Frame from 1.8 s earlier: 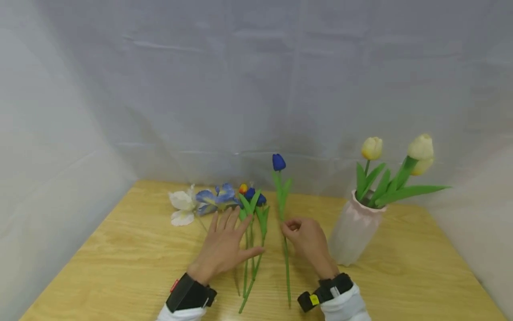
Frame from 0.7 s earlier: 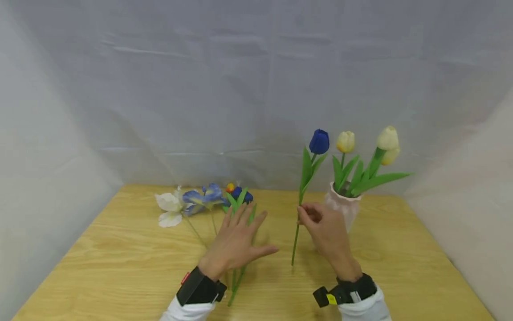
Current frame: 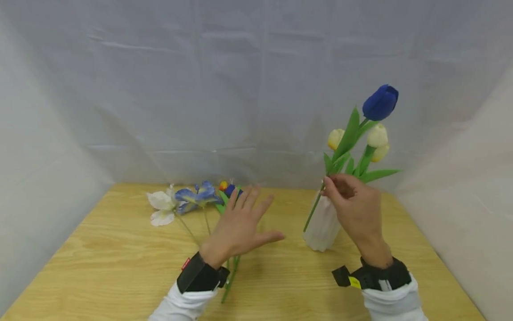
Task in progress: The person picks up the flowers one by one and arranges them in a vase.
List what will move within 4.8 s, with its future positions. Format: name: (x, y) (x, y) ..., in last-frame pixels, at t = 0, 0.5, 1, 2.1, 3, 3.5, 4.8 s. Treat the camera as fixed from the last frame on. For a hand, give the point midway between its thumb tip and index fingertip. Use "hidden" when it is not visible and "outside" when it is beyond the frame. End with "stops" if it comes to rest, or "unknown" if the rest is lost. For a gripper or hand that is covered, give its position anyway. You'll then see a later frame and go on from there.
blue tulip: (334, 162) (369, 138) (415, 113) (350, 170) (332, 177) stops
left hand: (270, 212) (287, 206) (296, 200) (283, 216) (267, 224) (249, 235) unknown
right hand: (315, 180) (340, 165) (372, 139) (336, 185) (292, 217) (265, 238) (241, 231)

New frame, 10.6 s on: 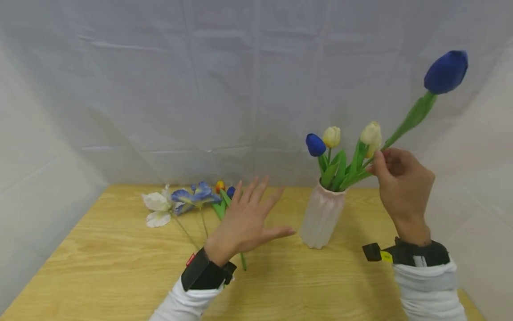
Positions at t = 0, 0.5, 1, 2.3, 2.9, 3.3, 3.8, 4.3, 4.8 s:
blue tulip: (391, 141) (359, 162) (338, 173) (332, 176) stops
left hand: (279, 206) (275, 211) (272, 218) (240, 237) (228, 234) (215, 234) (207, 236) (202, 236) unknown
right hand: (368, 155) (344, 170) (332, 187) (264, 238) (249, 234) (243, 230) (239, 231) (234, 232) (231, 229)

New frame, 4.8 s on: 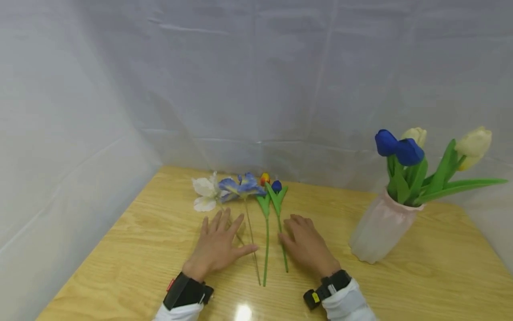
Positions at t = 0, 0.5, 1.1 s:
blue tulip with a clear tag: (279, 218) (281, 219) (290, 214)

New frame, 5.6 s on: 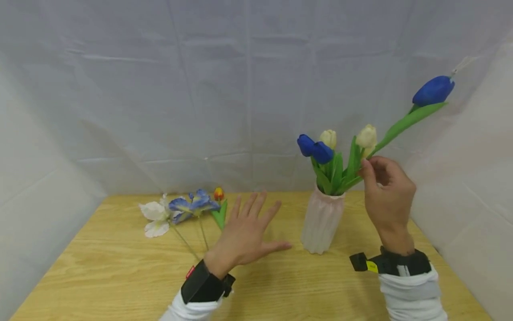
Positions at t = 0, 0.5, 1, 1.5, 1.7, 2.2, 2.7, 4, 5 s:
blue tulip with a clear tag: (381, 144) (354, 167) (349, 171) (337, 189) stops
left hand: (277, 220) (275, 226) (277, 228) (276, 237) (272, 238) (244, 241) unknown
right hand: (355, 163) (338, 181) (332, 185) (329, 213) (316, 222) (268, 243) (254, 245) (227, 245) (223, 244)

